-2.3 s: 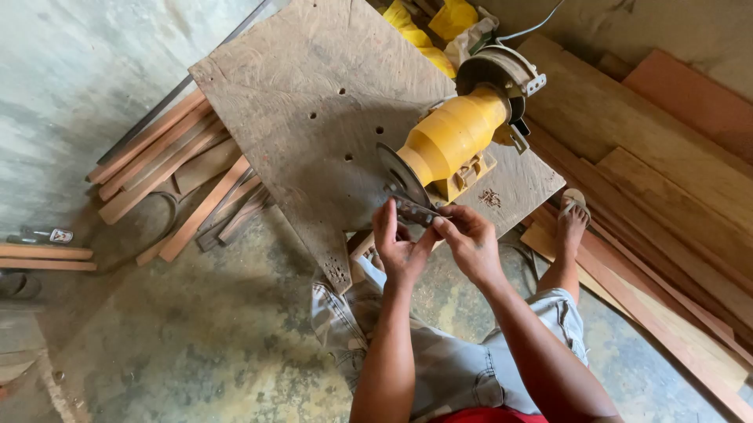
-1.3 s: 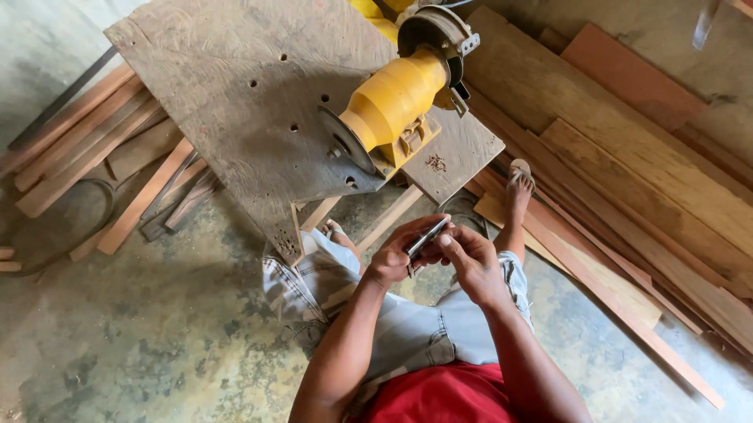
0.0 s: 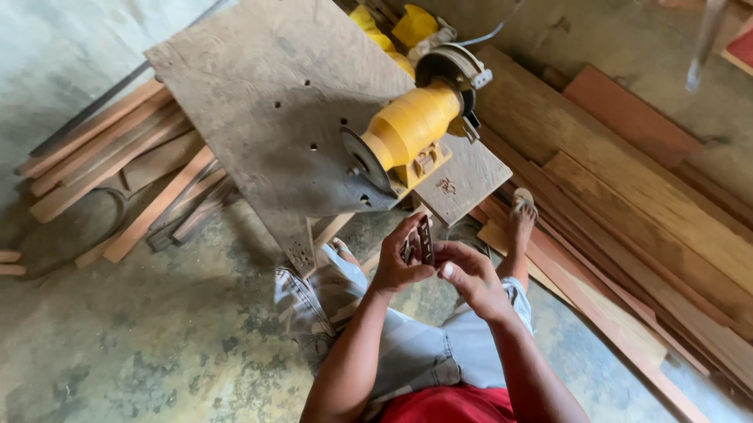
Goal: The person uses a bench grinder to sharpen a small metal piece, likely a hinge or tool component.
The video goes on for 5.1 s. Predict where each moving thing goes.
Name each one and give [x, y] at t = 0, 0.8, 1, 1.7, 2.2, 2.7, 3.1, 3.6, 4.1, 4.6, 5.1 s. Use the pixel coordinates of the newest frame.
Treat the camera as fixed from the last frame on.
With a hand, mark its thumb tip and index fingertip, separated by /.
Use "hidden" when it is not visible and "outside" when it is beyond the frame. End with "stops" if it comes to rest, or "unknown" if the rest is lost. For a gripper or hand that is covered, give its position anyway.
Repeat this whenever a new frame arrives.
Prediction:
flat metal blade with holes: [425, 241] [402, 222] [400, 221] [383, 210] [374, 209] [409, 227] [410, 226] [409, 224] [405, 222] [388, 213] [376, 207]
left hand: [430, 271]/[424, 213] [419, 238]/[377, 202] [418, 233]/[376, 199] [402, 219]/[360, 191] [395, 218]/[346, 198] [425, 239]/[383, 204] [426, 238]/[385, 202] [424, 239]/[385, 201] [421, 234]/[379, 199] [403, 222]/[362, 193] [395, 218]/[351, 191]
right hand: [443, 268]/[432, 249] [427, 236]/[421, 232] [425, 233]/[421, 230] [410, 218]/[407, 211] [400, 219]/[404, 204] [433, 246]/[429, 239] [431, 243]/[427, 236] [431, 245]/[428, 238] [426, 239]/[422, 233] [411, 226]/[407, 222] [397, 218]/[399, 205]

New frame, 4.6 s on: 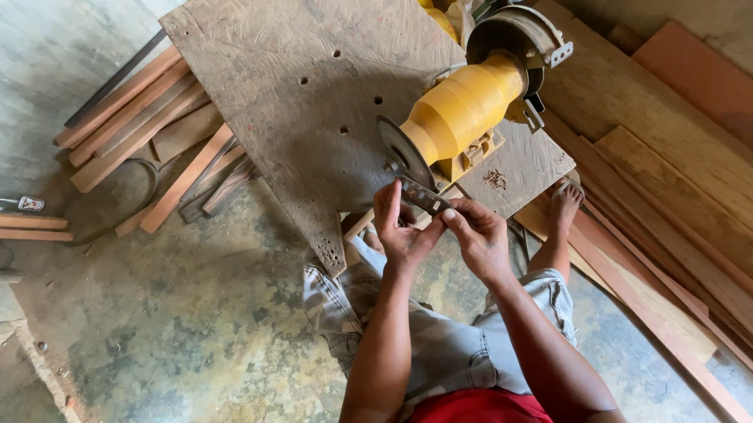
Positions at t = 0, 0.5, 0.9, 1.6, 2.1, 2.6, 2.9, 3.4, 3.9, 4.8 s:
flat metal blade with holes: [425, 199] [411, 191] [405, 189] [425, 195] [442, 207] [444, 210] [444, 209] [436, 203] [419, 189] [495, 255]
left hand: [442, 210]/[397, 178] [432, 204]/[384, 174] [423, 201]/[378, 176] [444, 210]/[402, 175] [461, 222]/[421, 183] [461, 226]/[423, 183] [460, 227]/[422, 183] [450, 218]/[412, 180] [434, 201]/[390, 169] [476, 286]/[511, 231]
right hand: [450, 213]/[446, 208] [435, 205]/[437, 189] [428, 201]/[434, 179] [446, 212]/[442, 200] [462, 226]/[457, 216] [463, 228]/[458, 219] [464, 228]/[458, 219] [459, 220]/[454, 211] [443, 203]/[441, 188] [509, 257]/[493, 263]

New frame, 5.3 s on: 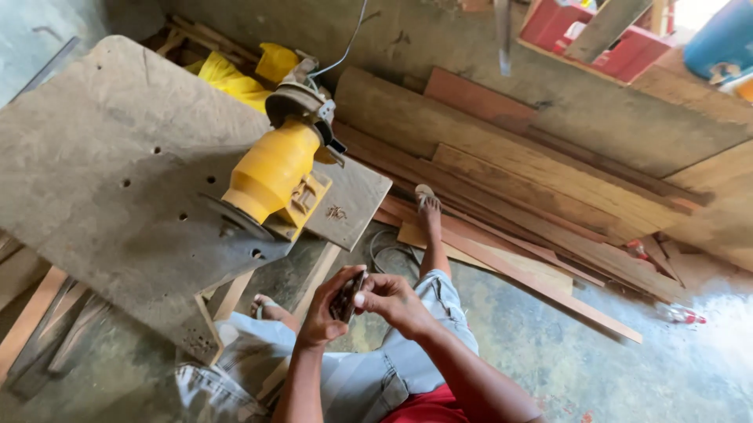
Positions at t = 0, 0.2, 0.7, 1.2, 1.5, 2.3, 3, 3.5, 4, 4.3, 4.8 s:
flat metal blade with holes: [353, 295] [347, 291] [344, 285] [335, 286] [334, 281] [320, 265] [313, 252] [311, 253] [296, 248] [288, 246] [275, 249]
left hand: [347, 327]/[360, 268] [347, 323]/[353, 265] [348, 312]/[341, 258] [302, 291]/[342, 273] [306, 289]/[335, 266] [346, 272]/[288, 250] [329, 260]/[277, 248] [328, 264]/[273, 246] [319, 255]/[269, 240] [312, 253]/[268, 242] [300, 255]/[270, 245]
right hand: [357, 298]/[362, 304] [351, 302]/[357, 302] [352, 306]/[353, 291] [361, 281]/[353, 269] [359, 280]/[353, 268] [344, 281]/[340, 268] [339, 263]/[335, 254] [336, 262]/[334, 253] [319, 256]/[321, 245] [312, 254]/[315, 239] [297, 253]/[300, 229]

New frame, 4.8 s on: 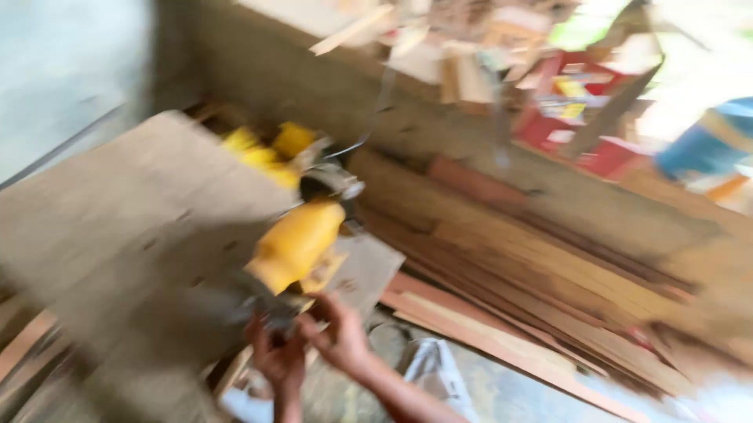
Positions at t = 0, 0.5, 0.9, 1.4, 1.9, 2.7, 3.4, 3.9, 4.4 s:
flat metal blade with holes: [280, 315] [293, 311] [316, 321] [326, 318] [308, 319] [284, 323] [293, 322] [312, 328] [322, 330]
right hand: [302, 321]/[307, 295] [311, 319]/[321, 286] [342, 332]/[338, 321] [353, 330]/[353, 320] [336, 327]/[336, 316] [306, 329]/[310, 306] [316, 332]/[315, 316] [332, 338]/[326, 322] [345, 344]/[342, 329]

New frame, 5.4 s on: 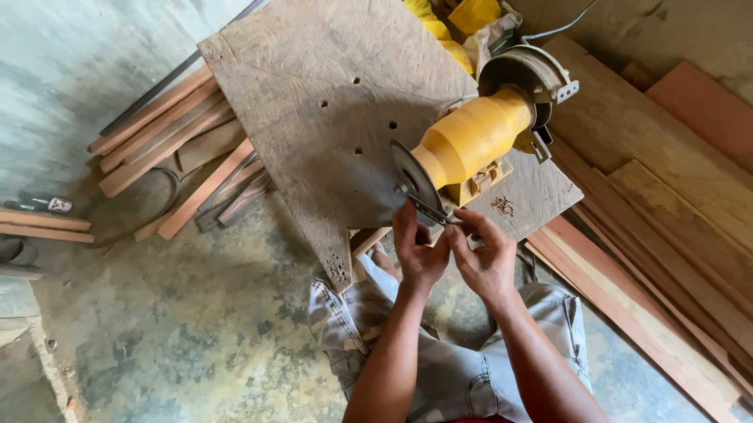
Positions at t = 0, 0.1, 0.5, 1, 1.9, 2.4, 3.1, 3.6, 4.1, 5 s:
flat metal blade with holes: [427, 210] [426, 207] [421, 211] [435, 213] [461, 233] [456, 222] [437, 209] [428, 210] [483, 271] [486, 279]
left hand: [448, 228]/[410, 198] [445, 224]/[407, 195] [439, 218]/[403, 193] [453, 226]/[413, 196] [475, 247]/[434, 212] [469, 237]/[431, 203] [452, 224]/[415, 193] [443, 227]/[409, 202] [461, 300]/[498, 250] [470, 311]/[500, 251]
right hand: [452, 229]/[457, 213] [448, 225]/[455, 209] [440, 221]/[452, 205] [454, 231]/[458, 215] [480, 252]/[482, 239] [476, 240]/[478, 228] [459, 224]/[461, 212] [447, 234]/[460, 206] [503, 276]/[490, 280] [486, 297]/[490, 286]

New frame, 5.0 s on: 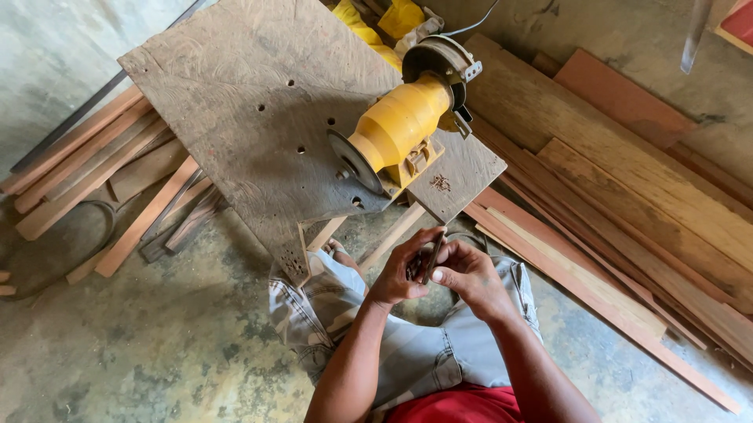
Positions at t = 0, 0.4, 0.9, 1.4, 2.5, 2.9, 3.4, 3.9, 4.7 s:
flat metal blade with holes: [433, 257] [435, 261] [400, 245] [402, 244] [400, 220] [397, 215] [390, 211] [381, 208] [366, 206]
dark flat metal piece: [414, 268] [415, 270] [395, 275] [393, 280] hidden hidden hidden hidden hidden
left hand: [423, 289]/[442, 230] [426, 292]/[445, 233] [392, 267]/[418, 231] [367, 246]/[417, 250] [415, 236]/[372, 201] [414, 231]/[373, 197] [407, 225]/[363, 195] [400, 221]/[356, 194] [387, 217]/[340, 195]
right hand: [435, 273]/[439, 264] [446, 250]/[440, 257] [446, 243]/[447, 229] [425, 249]/[422, 243] [427, 231]/[416, 229] [422, 225]/[412, 229] [414, 219]/[405, 221] [405, 214]/[399, 212] [391, 215]/[394, 199]

